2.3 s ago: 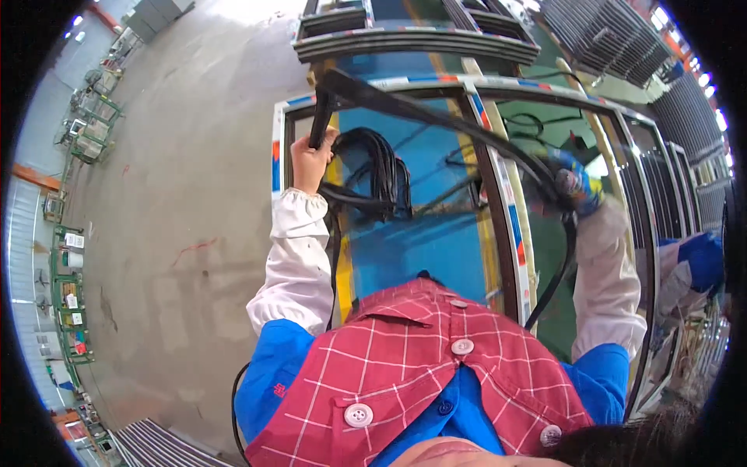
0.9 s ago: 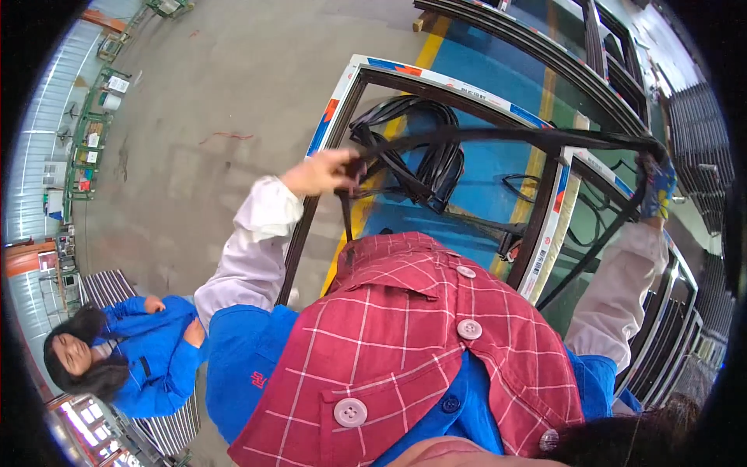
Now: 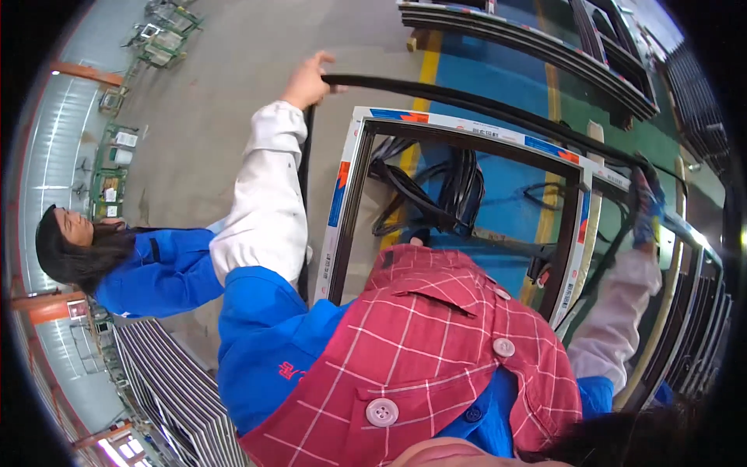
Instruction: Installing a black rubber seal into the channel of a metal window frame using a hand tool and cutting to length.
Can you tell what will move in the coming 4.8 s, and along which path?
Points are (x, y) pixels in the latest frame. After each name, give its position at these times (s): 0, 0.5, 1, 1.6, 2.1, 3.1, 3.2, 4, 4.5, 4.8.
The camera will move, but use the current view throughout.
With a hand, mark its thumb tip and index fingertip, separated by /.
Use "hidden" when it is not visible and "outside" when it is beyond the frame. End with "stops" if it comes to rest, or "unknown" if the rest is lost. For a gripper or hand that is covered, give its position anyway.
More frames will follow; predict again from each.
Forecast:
black rubber seal loop: (484, 105) (549, 149) (587, 131) (544, 178) (554, 201) (550, 214) (553, 213) (548, 205) (551, 214) (550, 213)
left hand: (341, 88)/(334, 62) (516, 141)/(546, 110) (557, 100)/(550, 107) (534, 192)/(527, 199) (562, 230)/(556, 227) (559, 239)/(554, 240) stops
right hand: (637, 171)/(638, 158) (631, 172)/(635, 158) (560, 254)/(579, 236) (534, 255)/(548, 242) (545, 260)/(560, 255) (558, 251)/(577, 246) (558, 252)/(578, 246) (560, 244)/(579, 243) stops

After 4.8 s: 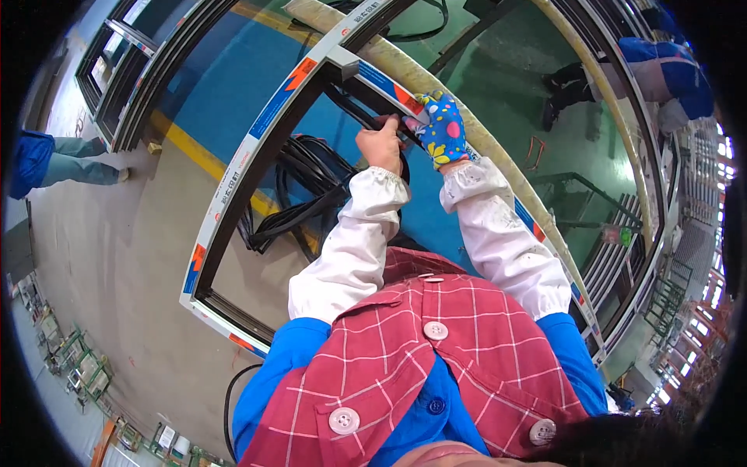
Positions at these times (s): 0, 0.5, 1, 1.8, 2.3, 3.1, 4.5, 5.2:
black rubber seal loop: (364, 114) (366, 123) (366, 119) (312, 104) (324, 100) (353, 90) (299, 138) (295, 135)
left hand: (395, 117)/(391, 120) (404, 124)/(401, 122) (406, 126)/(403, 123) (324, 114)/(309, 113) (325, 122)/(316, 107) (353, 116)/(349, 98) (293, 145)/(303, 159) (285, 138)/(296, 149)
right hand: (406, 121)/(419, 98) (408, 119)/(422, 99) (401, 108)/(414, 87) (380, 91)/(392, 70) (370, 83)/(380, 63) (362, 78)/(374, 57) (317, 84)/(302, 75) (306, 100)/(281, 86)

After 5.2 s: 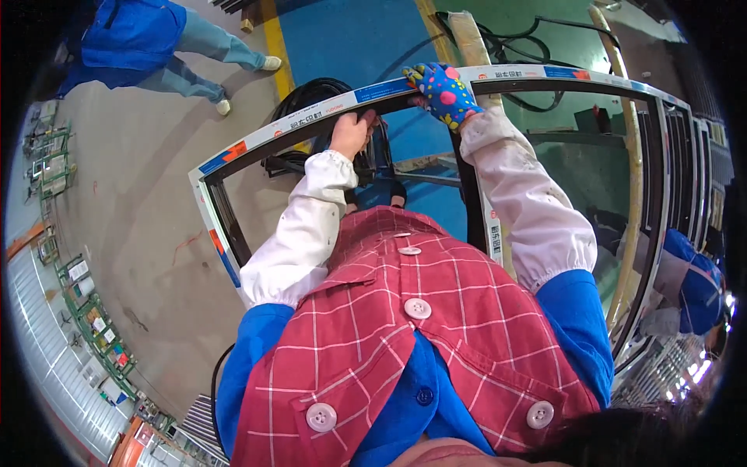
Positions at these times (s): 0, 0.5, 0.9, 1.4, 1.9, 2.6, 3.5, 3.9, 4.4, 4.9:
black rubber seal loop: (383, 114) (379, 113) (370, 118) (235, 230) (213, 184) (245, 160) (268, 154) (266, 153) (241, 201) (242, 194)
left hand: (373, 110)/(374, 124) (375, 110)/(376, 122) (366, 139)/(358, 124) (241, 309)/(244, 281) (205, 211)/(211, 207) (168, 264)/(175, 224) (264, 151)/(262, 146) (262, 151)/(263, 145) (261, 234)/(245, 221) (258, 204)/(263, 205)
right hand: (411, 96)/(402, 71) (397, 98)/(387, 73) (331, 186)/(330, 189) (296, 145)/(264, 176) (280, 189)/(254, 180) (281, 159)/(272, 149) (274, 146)/(258, 125) (267, 147)/(254, 130) (261, 150)/(250, 133) (244, 156)/(241, 141)

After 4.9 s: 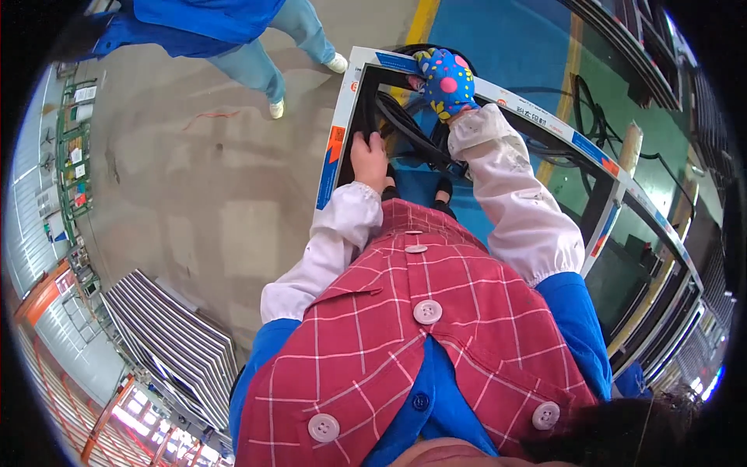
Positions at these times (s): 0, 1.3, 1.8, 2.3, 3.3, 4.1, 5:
black rubber seal loop: (369, 111) (356, 149) (351, 151) (355, 151) (350, 165) (333, 243) (324, 290)
left hand: (375, 133)/(376, 137) (359, 175)/(359, 188) (355, 172)/(357, 187) (356, 170)/(357, 184) (344, 203)/(309, 182) (327, 281)/(293, 271) (321, 320)/(294, 315)
right hand: (408, 78)/(417, 62) (361, 93)/(325, 86) (363, 116)/(330, 107) (361, 121)/(325, 95) (366, 104)/(338, 89) (341, 190)/(314, 187) (337, 236)/(307, 233)

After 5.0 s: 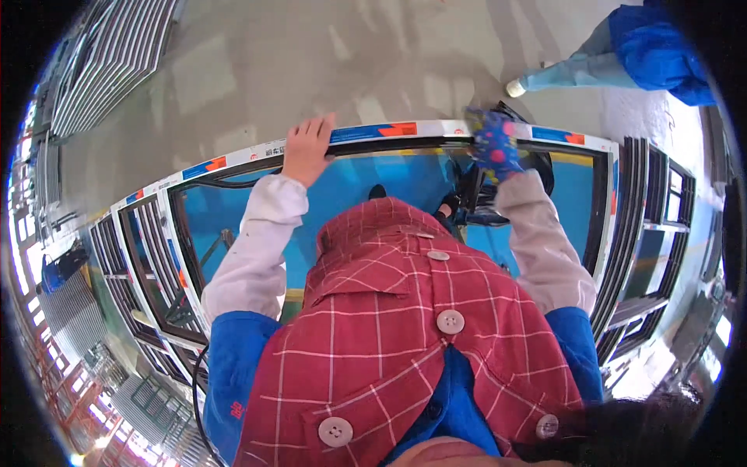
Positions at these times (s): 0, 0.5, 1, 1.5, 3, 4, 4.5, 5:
black rubber seal loop: (397, 145) (381, 145) (307, 156) (279, 160) (240, 168) (246, 167) (212, 178) (221, 174)
left hand: (341, 153)/(345, 116) (364, 140)/(369, 124) (289, 158)/(287, 130) (278, 157)/(276, 129) (246, 167)/(241, 148) (248, 163)/(241, 141) (221, 182)/(210, 150) (227, 172)/(221, 157)
right hand: (466, 144)/(462, 112) (408, 137)/(396, 114) (348, 149)/(331, 120) (315, 153)/(298, 123) (263, 164)/(250, 138) (268, 158)/(257, 138) (245, 168)/(228, 141) (242, 166)/(234, 150)

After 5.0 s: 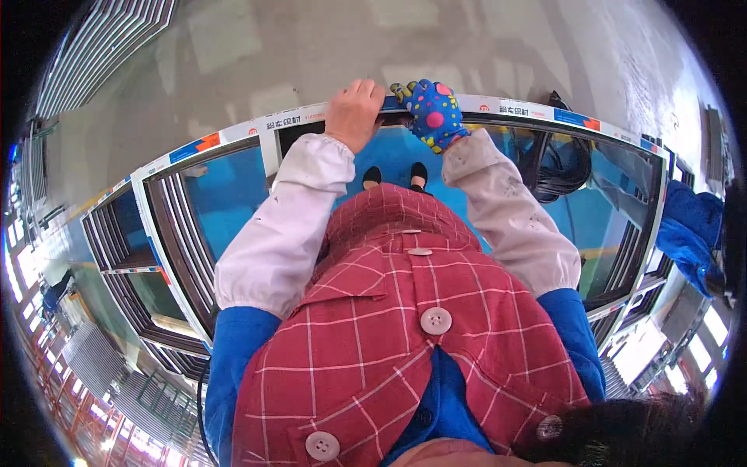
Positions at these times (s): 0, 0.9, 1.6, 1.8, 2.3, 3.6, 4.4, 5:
black rubber seal loop: (393, 119) (395, 118) (545, 123) (417, 114) (368, 116) (360, 113) (359, 107) (353, 103)
left hand: (376, 120)/(377, 97) (366, 117)/(370, 87) (363, 92)/(364, 52) (347, 96)/(346, 56) (349, 123)/(349, 92) (349, 122)/(352, 82) (348, 110)/(352, 74) (340, 99)/(342, 69)
right hand: (402, 116)/(396, 93) (420, 112)/(424, 81) (502, 166)/(510, 160) (433, 86)/(434, 72) (377, 102)/(368, 87) (374, 106)/(363, 79) (372, 96)/(368, 81) (363, 96)/(353, 71)

